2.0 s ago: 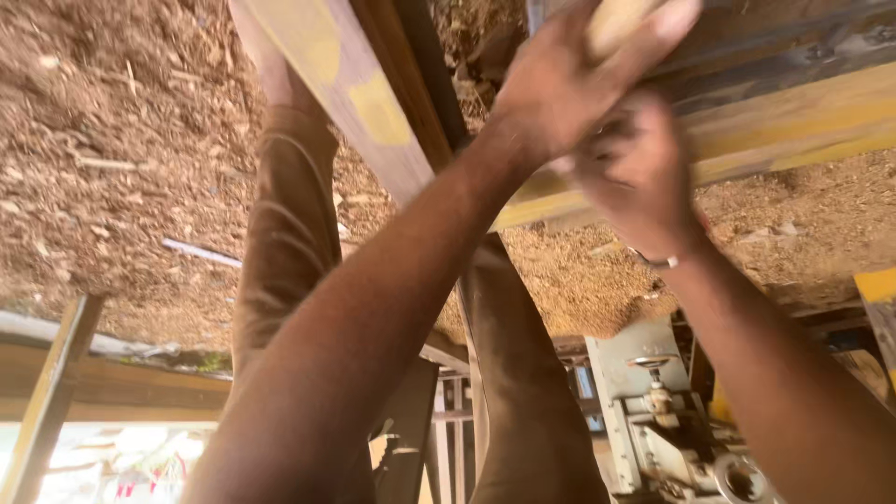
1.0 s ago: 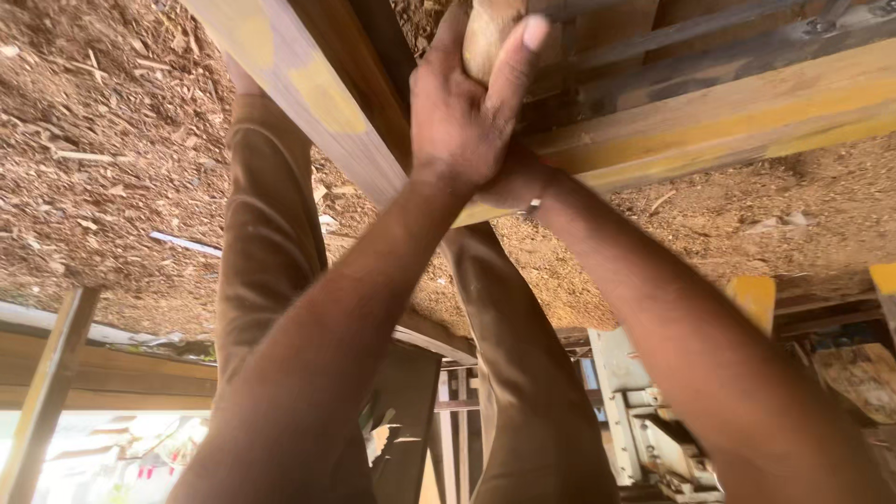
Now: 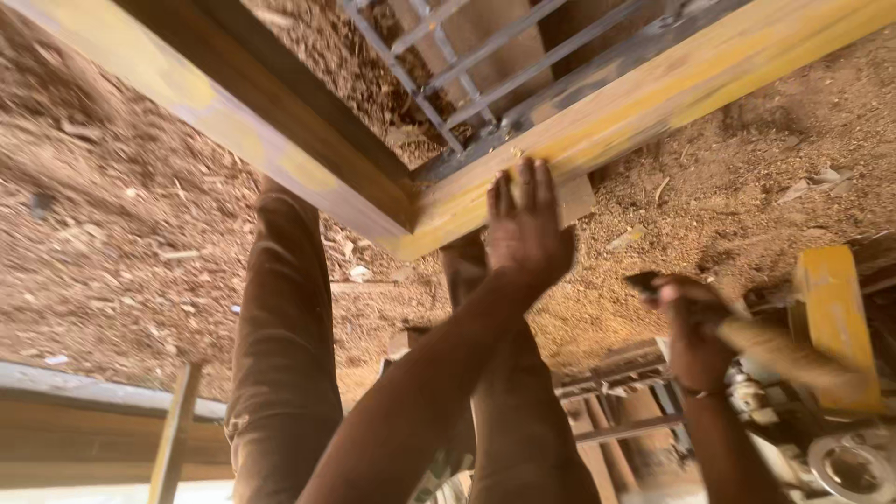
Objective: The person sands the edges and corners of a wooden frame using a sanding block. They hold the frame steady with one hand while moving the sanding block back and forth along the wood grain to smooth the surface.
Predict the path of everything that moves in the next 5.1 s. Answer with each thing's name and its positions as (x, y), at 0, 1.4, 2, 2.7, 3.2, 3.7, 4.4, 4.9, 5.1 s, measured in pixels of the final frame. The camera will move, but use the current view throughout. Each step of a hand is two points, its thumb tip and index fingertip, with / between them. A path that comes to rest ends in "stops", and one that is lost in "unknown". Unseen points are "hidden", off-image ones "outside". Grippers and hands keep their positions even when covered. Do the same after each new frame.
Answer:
wide chisel with wooden handle: (731, 330) (417, 447) (488, 489) (406, 384) (320, 163) (254, 146) (190, 153) (180, 102) (206, 102)
left hand: (560, 222)/(538, 154) (431, 357)/(428, 333) (473, 387)/(467, 383) (199, 132)/(202, 137) (317, 123)/(310, 129) (250, 91)/(234, 120) (214, 82)/(209, 118) (207, 113)/(200, 105) (214, 101)/(165, 88)
right hand: (668, 287)/(661, 281) (447, 458)/(397, 449) outside/(469, 483) (392, 438)/(394, 363) (363, 191)/(355, 128) (313, 133)/(266, 97) (212, 113)/(226, 94) (227, 146)/(195, 145) (316, 96)/(280, 44)

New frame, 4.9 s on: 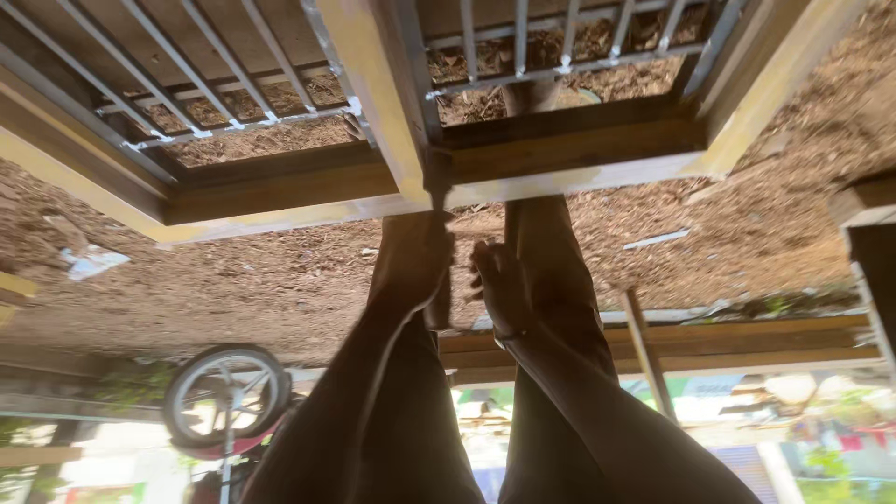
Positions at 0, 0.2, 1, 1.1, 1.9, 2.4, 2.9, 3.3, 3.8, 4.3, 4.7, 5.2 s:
wide chisel with wooden handle: (440, 241) (417, 271) (432, 245) (435, 246) (415, 238) (428, 230) (404, 237) (410, 234) (416, 220) (437, 233) (418, 235) (411, 220)
left hand: (448, 239)/(450, 230) (421, 265)/(416, 262) (476, 273)/(450, 254) (473, 274)/(447, 255) (489, 263)/(462, 242) (492, 270)/(470, 237) (458, 268)/(442, 262) (468, 270)/(446, 253) (476, 241)/(449, 232) (464, 265)/(443, 248) (471, 256)/(453, 252) (473, 248)/(455, 233)
right hand: (469, 244)/(463, 247) (447, 230)/(423, 219) (442, 204)/(405, 210) (444, 202)/(407, 208) (371, 215)/(383, 207) (420, 186)/(387, 204) (371, 207)/(385, 204) (381, 206)/(391, 206) (398, 188)/(390, 190) (448, 203)/(410, 218) (390, 206)/(398, 208) (378, 204)/(386, 202)

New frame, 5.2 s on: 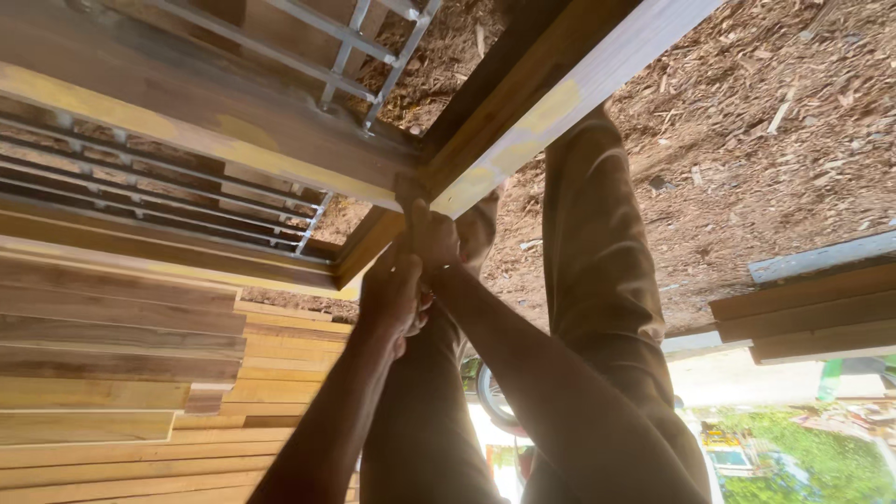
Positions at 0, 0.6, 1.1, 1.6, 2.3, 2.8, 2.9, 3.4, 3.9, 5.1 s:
wide chisel with wooden handle: (407, 241) (408, 252) (408, 256) (415, 254) (418, 248) (418, 241) (423, 233) (419, 229) (454, 216) (421, 241)
left hand: (418, 255)/(420, 243) (411, 269)/(421, 274) (415, 271)/(418, 264) (416, 260)/(427, 249) (426, 275)/(425, 253) (422, 257)/(429, 246) (425, 248)/(426, 227) (405, 269)/(399, 240) (427, 231)/(407, 190) (434, 233)/(416, 215)
right hand: (406, 232)/(415, 226) (413, 222)/(408, 249) (404, 238)/(418, 234) (409, 224)/(413, 239) (418, 229)/(420, 248) (413, 217)/(417, 232) (413, 221)/(421, 220) (412, 217)/(423, 222) (449, 236)/(460, 228) (404, 252)/(424, 264)

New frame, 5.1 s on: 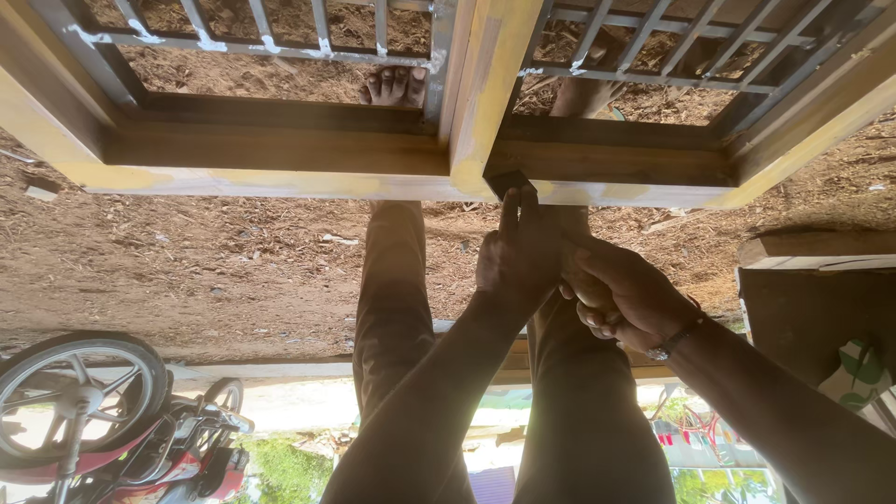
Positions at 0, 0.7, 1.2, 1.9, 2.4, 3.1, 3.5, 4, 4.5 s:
wide chisel with wooden handle: (563, 241) (529, 246) (550, 249) (550, 254) (526, 245) (542, 252) (546, 252) (516, 241) (513, 233)
left hand: (550, 236)/(539, 205) (518, 228)/(520, 214) (543, 229)/(533, 217) (543, 231)/(533, 213) (522, 216)/(526, 201) (533, 195)/(532, 205) (531, 194)/(535, 205) (516, 181)/(523, 190) (506, 187)/(516, 196)
right hand: (581, 250)/(566, 268) (538, 252)/(523, 240) (575, 248)/(558, 260) (559, 246)/(546, 263) (523, 237)/(515, 253) (560, 264)/(550, 235) (554, 245)/(541, 241) (521, 229)/(505, 246) (537, 230)/(508, 229)

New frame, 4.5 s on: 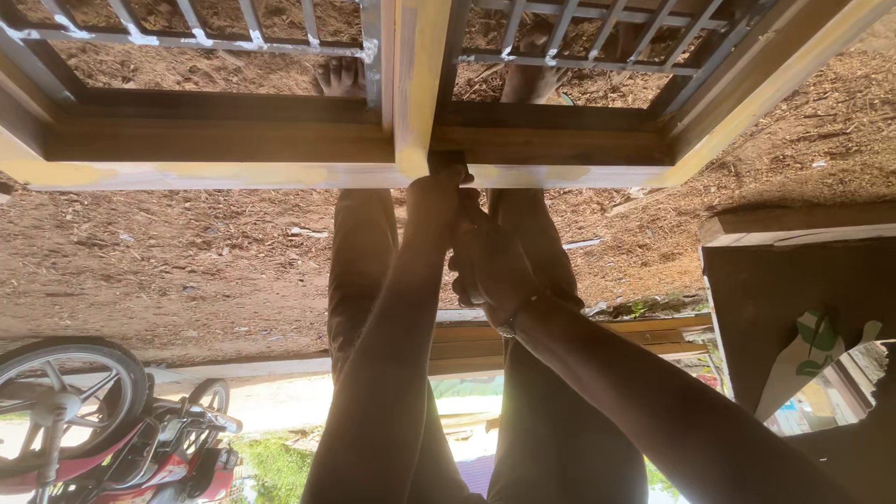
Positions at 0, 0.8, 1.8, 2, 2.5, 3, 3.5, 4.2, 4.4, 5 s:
wide chisel with wooden handle: (463, 224) (469, 222) (550, 164) (549, 153) (521, 154) (520, 153) (544, 158) (548, 153) (535, 149) (503, 133)
left hand: (459, 180)/(471, 188) (465, 169)/(472, 178) (441, 162)/(429, 130) (335, 97)/(291, 81) (350, 89)/(305, 74) (354, 75)/(324, 80) (348, 87)/(321, 85) (354, 83)/(326, 80) (358, 86)/(327, 81) (353, 80)/(325, 78)
right hand: (477, 218)/(454, 219) (471, 211)/(461, 215) (566, 177)/(560, 149) (560, 163)/(551, 136) (526, 153)/(514, 134) (532, 154)/(527, 136) (532, 154)/(527, 138) (559, 159)/(542, 138) (559, 155)/(541, 140) (536, 151)/(524, 137)

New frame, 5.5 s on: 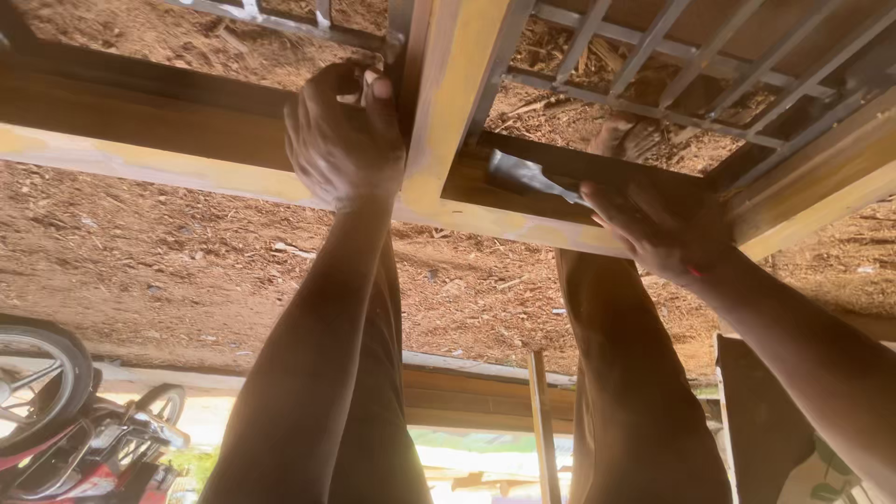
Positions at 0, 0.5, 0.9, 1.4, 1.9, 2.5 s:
wide chisel with wooden handle: (580, 200) (607, 218) (445, 256) (460, 249) (446, 231) (586, 311)
left hand: (372, 64)/(338, 54) (363, 73)/(340, 63) (450, 289)/(438, 265) (498, 250)/(483, 225) (444, 231)/(437, 203) (472, 263)/(468, 192)
right hand: (570, 185)/(571, 189) (616, 253)/(595, 208) (448, 289)/(446, 240) (446, 207)/(439, 177) (453, 184)/(456, 143) (594, 299)/(620, 268)

